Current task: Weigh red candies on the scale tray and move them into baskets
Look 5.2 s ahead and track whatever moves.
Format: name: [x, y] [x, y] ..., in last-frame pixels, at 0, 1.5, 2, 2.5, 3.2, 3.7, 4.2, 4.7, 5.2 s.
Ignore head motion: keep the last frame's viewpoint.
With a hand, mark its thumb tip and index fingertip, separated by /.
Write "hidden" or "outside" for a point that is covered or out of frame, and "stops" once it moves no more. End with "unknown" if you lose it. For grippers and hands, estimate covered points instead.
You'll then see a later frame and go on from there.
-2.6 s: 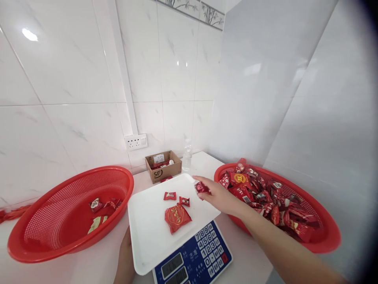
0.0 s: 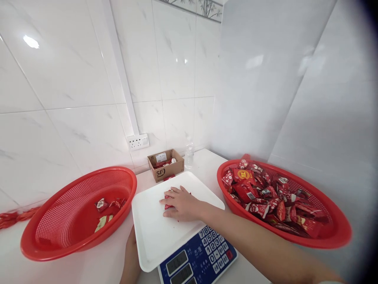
large red packet with gold print: [185, 208] [185, 208] [185, 208] [185, 208] [185, 208] [185, 208] [185, 208] [183, 216] [181, 217]
dark red wrapped candy: hidden hidden hidden [233, 180] [214, 192] [198, 203] [189, 194] stops
right hand: [163, 217]/[159, 204] [239, 198]/[231, 191] [236, 204]/[230, 200] [233, 181]/[227, 175] [192, 217]/[187, 199] [199, 212]/[189, 194] [191, 199]/[185, 190] [195, 210]/[182, 211] [176, 224]/[169, 209]

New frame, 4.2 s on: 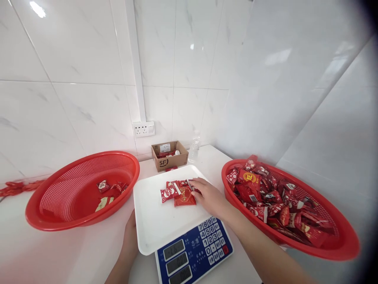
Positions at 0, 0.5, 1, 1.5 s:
large red packet with gold print: [185, 197] [184, 207] [183, 209] [186, 210]
right hand: [193, 192]/[187, 182] [196, 203]/[182, 202] [177, 214]/[170, 199] [186, 195]/[185, 181]

